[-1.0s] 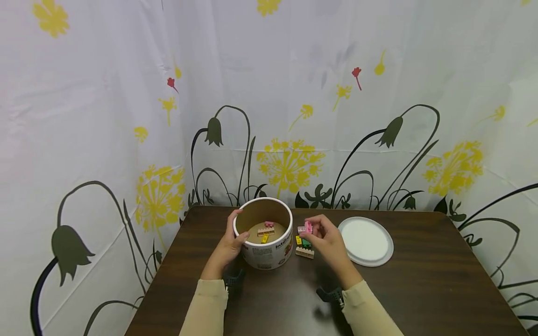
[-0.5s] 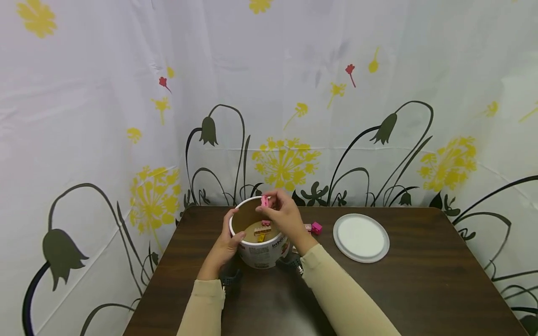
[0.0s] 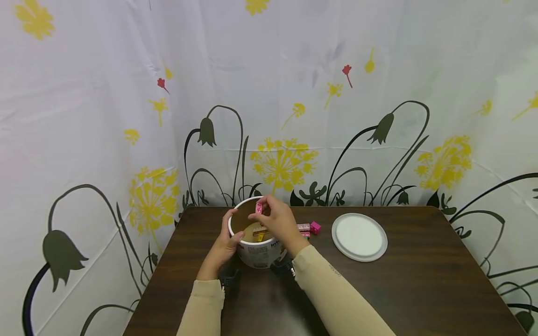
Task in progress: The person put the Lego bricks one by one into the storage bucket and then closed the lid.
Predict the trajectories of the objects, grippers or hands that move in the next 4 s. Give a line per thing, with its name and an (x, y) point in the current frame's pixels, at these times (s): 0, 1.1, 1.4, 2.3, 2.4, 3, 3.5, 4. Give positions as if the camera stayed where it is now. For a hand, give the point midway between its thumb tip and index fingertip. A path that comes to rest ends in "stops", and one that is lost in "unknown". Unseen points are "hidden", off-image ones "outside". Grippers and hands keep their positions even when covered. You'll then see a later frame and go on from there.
small light pink brick: (259, 208) (261, 232) (261, 239) stops
long cream brick: (298, 250) (298, 250) (298, 250) (298, 250) (298, 250) (300, 250) (301, 255) (297, 261)
right hand: (245, 211) (242, 215) (247, 221) (294, 242) (294, 246) (293, 252) (291, 255) (290, 259)

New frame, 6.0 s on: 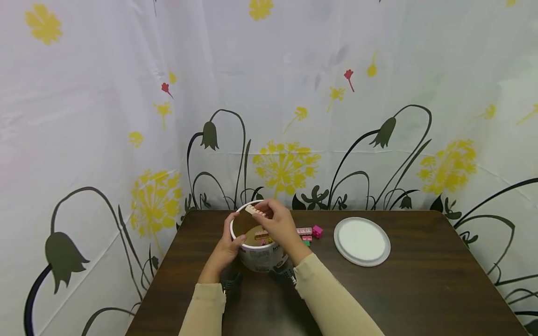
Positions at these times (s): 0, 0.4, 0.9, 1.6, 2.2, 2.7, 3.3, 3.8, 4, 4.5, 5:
right hand: (245, 211) (244, 212) (243, 213) (245, 212) (249, 212) (272, 216) (306, 215) (304, 225) (305, 226) (305, 228) (311, 227)

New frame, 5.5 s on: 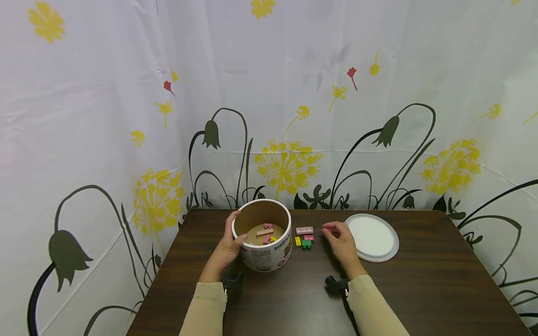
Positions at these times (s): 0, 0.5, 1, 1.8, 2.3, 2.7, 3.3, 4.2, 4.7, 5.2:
magenta square brick: (327, 230) (327, 229) (314, 223) (258, 201) (261, 202) hidden hidden hidden hidden hidden
right hand: (312, 227) (313, 228) (302, 221) (250, 197) (250, 200) (250, 202) (252, 202) (274, 220) (296, 226) (296, 243)

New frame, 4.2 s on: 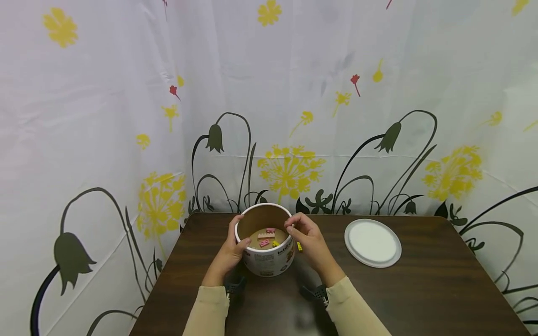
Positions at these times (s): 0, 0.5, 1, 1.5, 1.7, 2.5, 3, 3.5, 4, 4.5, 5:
green brick: (309, 249) (309, 249) (309, 249) (309, 250) (310, 250) (311, 252) (315, 253) (319, 248) (324, 231) (285, 197) (266, 209)
right hand: (278, 224) (300, 230) (299, 248) (300, 251) (301, 251) (301, 251) (301, 250) (303, 246) (307, 228) (272, 199) (253, 208)

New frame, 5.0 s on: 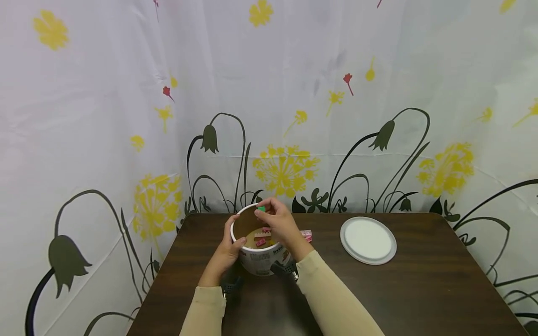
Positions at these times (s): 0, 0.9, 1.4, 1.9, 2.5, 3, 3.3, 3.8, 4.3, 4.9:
green brick: (261, 209) (271, 240) stops
right hand: (248, 208) (248, 210) (248, 209) (262, 201) (295, 207) (300, 232) (296, 237) (292, 242) (293, 243) (296, 239)

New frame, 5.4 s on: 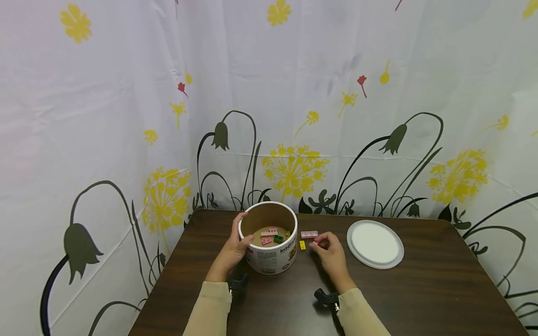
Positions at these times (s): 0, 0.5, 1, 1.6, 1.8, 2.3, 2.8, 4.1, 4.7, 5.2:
small dark pink brick: (318, 240) (322, 236) (296, 199) hidden hidden hidden hidden hidden hidden hidden
right hand: (302, 241) (309, 231) (286, 195) (249, 205) (249, 204) (250, 203) (251, 203) (304, 207) (311, 225) (304, 227)

